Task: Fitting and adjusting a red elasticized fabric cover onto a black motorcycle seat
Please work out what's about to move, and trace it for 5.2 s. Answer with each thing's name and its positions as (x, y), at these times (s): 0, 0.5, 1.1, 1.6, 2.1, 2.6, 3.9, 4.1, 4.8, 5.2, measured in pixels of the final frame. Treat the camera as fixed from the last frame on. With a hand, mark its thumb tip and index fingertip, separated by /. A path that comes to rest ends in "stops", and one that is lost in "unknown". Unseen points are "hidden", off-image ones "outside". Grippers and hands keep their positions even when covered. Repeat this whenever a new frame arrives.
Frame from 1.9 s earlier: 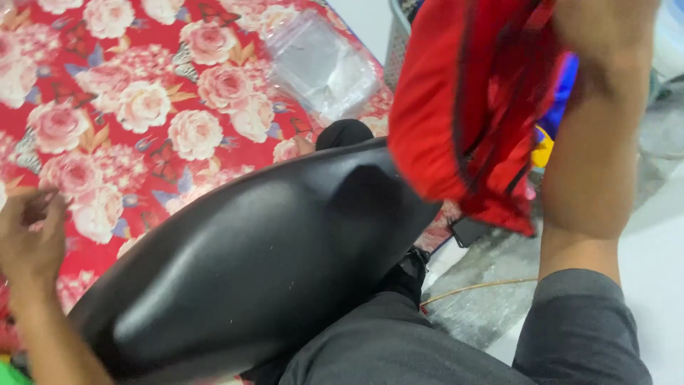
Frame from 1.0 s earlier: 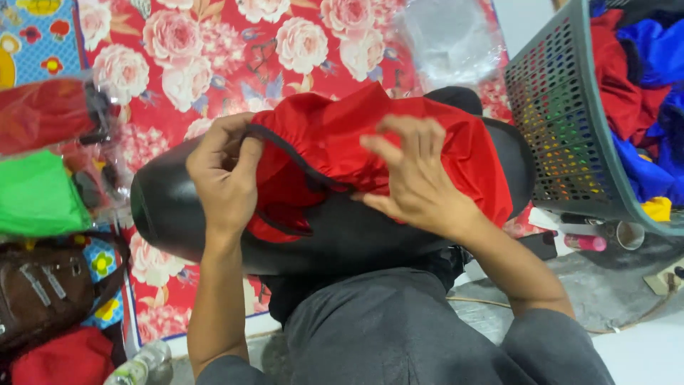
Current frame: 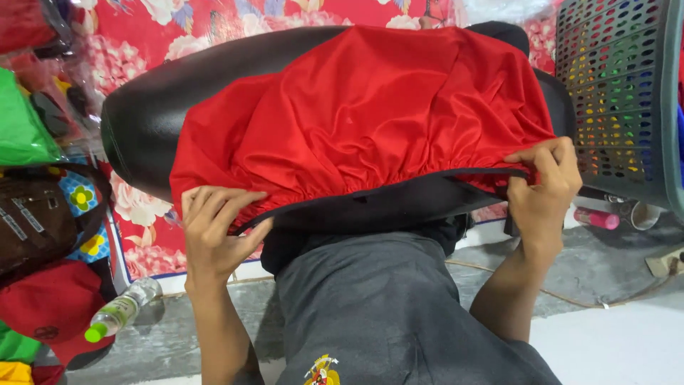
red elasticized seat cover: (363, 118) (367, 113) (369, 111) (365, 117) (345, 119) (349, 119) (378, 105) (380, 103) (379, 104) (374, 108)
left hand: (275, 213)/(261, 196) (341, 140)/(340, 117) (348, 123)/(345, 118) (192, 162)/(183, 154) (181, 268)/(175, 274) (163, 262)/(156, 254) (306, 128)/(309, 125) (310, 123)/(310, 123) (351, 141)/(357, 112) (332, 117)/(343, 123)
right hand: (516, 174)/(512, 158) (378, 172)/(386, 124) (355, 158)/(363, 128) (357, 160)/(362, 131) (350, 158)/(353, 129) (353, 160)/(357, 130) (382, 130)/(375, 127) (379, 119)/(373, 123) (370, 120)/(367, 124) (371, 126)/(364, 130)

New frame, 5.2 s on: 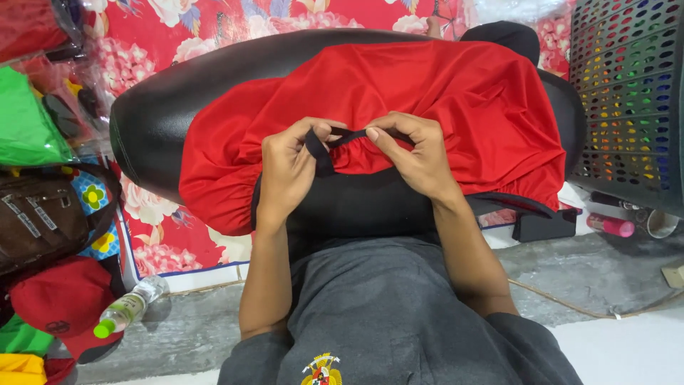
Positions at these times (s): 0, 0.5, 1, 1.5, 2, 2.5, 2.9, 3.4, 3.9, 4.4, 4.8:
left hand: (332, 122)/(344, 128) (323, 119)/(336, 128) (324, 120)/(336, 129) (347, 161)/(342, 136) (329, 138)/(334, 149) (328, 143)/(327, 159) (340, 147)/(348, 148) (311, 152)/(326, 158) (307, 166)/(317, 176) (296, 165)/(307, 176) (290, 166)/(299, 176)
right hand: (373, 130)/(366, 135) (367, 138)/(365, 142) (367, 141)/(365, 145) (370, 148)/(371, 145) (377, 137)/(375, 147) (377, 141)/(378, 153) (373, 143)/(374, 153) (412, 149)/(410, 155) (454, 161)/(455, 172) (462, 158)/(459, 171) (467, 155)/(463, 167)

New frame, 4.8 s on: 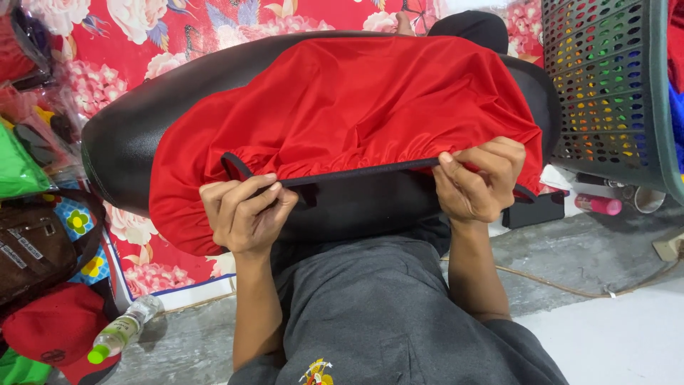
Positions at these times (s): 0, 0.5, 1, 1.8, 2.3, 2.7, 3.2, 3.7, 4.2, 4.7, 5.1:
left hand: (268, 174)/(278, 184) (307, 169)/(309, 170) (285, 139)/(287, 165) (303, 150)/(305, 158) (277, 168)/(294, 178) (339, 191)/(320, 190) (350, 168)/(353, 179) (302, 170)/(310, 184) (288, 170)/(299, 183) (288, 169)/(296, 184) (292, 187)/(294, 197)
right hand: (441, 147)/(439, 159) (399, 166)/(397, 163) (415, 128)/(416, 153) (406, 136)/(406, 155) (418, 148)/(408, 152) (428, 152)/(426, 176) (423, 160)/(421, 178) (422, 156)/(426, 170) (430, 151)/(429, 172) (424, 151)/(427, 168) (458, 175)/(451, 181)

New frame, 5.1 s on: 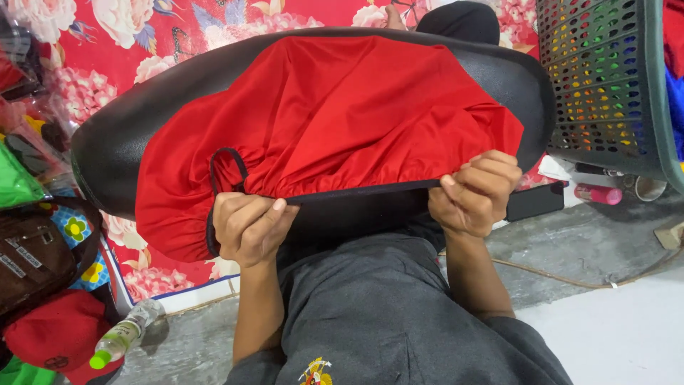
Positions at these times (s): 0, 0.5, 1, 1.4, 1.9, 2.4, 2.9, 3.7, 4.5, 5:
red elasticized seat cover: (326, 126) (321, 127) (322, 123) (322, 122) (319, 121) (319, 122) (319, 127) (319, 128) (320, 130) (311, 133)
left hand: (281, 189)/(284, 199) (275, 195)/(260, 201) (284, 174)/(278, 177) (307, 175)/(306, 173) (283, 147)/(284, 167) (286, 146)/(287, 163) (307, 190)/(306, 189) (369, 177)/(371, 184) (286, 191)/(299, 202) (259, 197)/(270, 204)
right hand: (449, 170)/(443, 176) (479, 148)/(470, 158) (451, 142)/(448, 156) (414, 161)/(413, 165) (420, 124)/(418, 142) (417, 120)/(416, 136) (397, 193)/(399, 180) (412, 165)/(411, 180) (437, 158)/(439, 164) (456, 154)/(448, 160)

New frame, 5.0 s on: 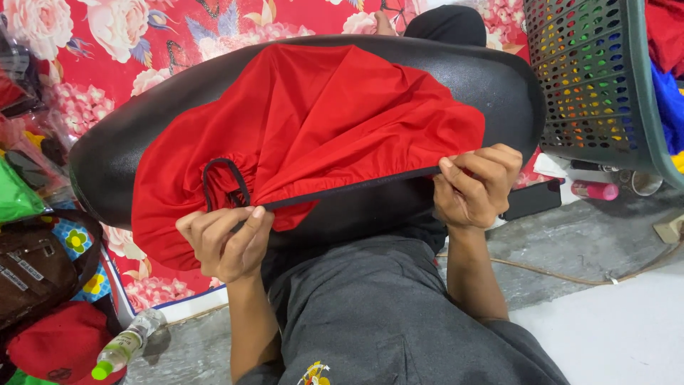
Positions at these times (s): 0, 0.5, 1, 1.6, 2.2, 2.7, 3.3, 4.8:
red elasticized seat cover: (302, 137) (298, 136) (297, 140) (296, 140) (294, 141) (292, 140) (304, 141) (328, 125)
left hand: (254, 200)/(265, 207) (295, 181)/(298, 184) (299, 180)/(302, 189) (282, 159)/(286, 173) (287, 161)/(290, 173) (312, 169)/(308, 151) (380, 164)/(389, 154) (388, 191)/(384, 157)
right hand: (445, 153)/(438, 159) (421, 148)/(416, 153) (417, 155)/(416, 175) (412, 133)/(415, 162) (410, 134)/(412, 161) (404, 149)/(410, 169) (415, 149)/(412, 163) (504, 177)/(507, 169)

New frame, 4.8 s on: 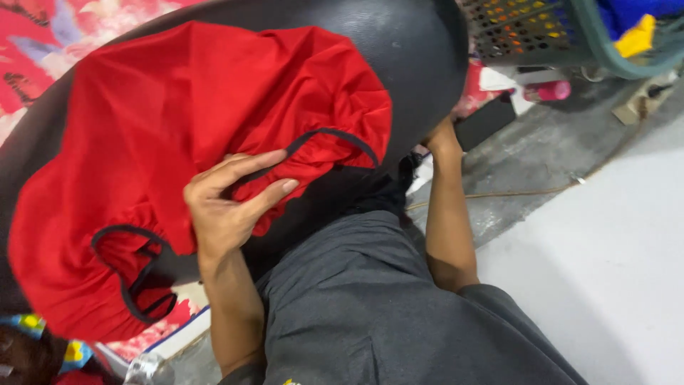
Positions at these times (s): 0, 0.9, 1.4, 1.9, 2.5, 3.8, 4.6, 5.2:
red elasticized seat cover: (192, 144) (168, 178) (155, 181) (158, 178) (162, 176) stops
small green scouring pad: hidden (427, 131) (328, 182) (301, 186) (309, 152) (333, 174) (324, 161) (294, 193)
left hand: (295, 189)/(275, 155) (295, 197)/(283, 164) (288, 203)/(277, 167) (284, 186)/(283, 158) (284, 178)/(283, 151) (287, 177)/(291, 165) (280, 175)/(296, 177) (278, 172)/(292, 173)
right hand: (438, 115)/(438, 105) (438, 160)/(460, 162) (331, 193)/(318, 191) (308, 186)/(293, 188) (314, 160)/(303, 162) (331, 175)/(328, 182) (318, 174)/(312, 170) (303, 201)/(287, 209)

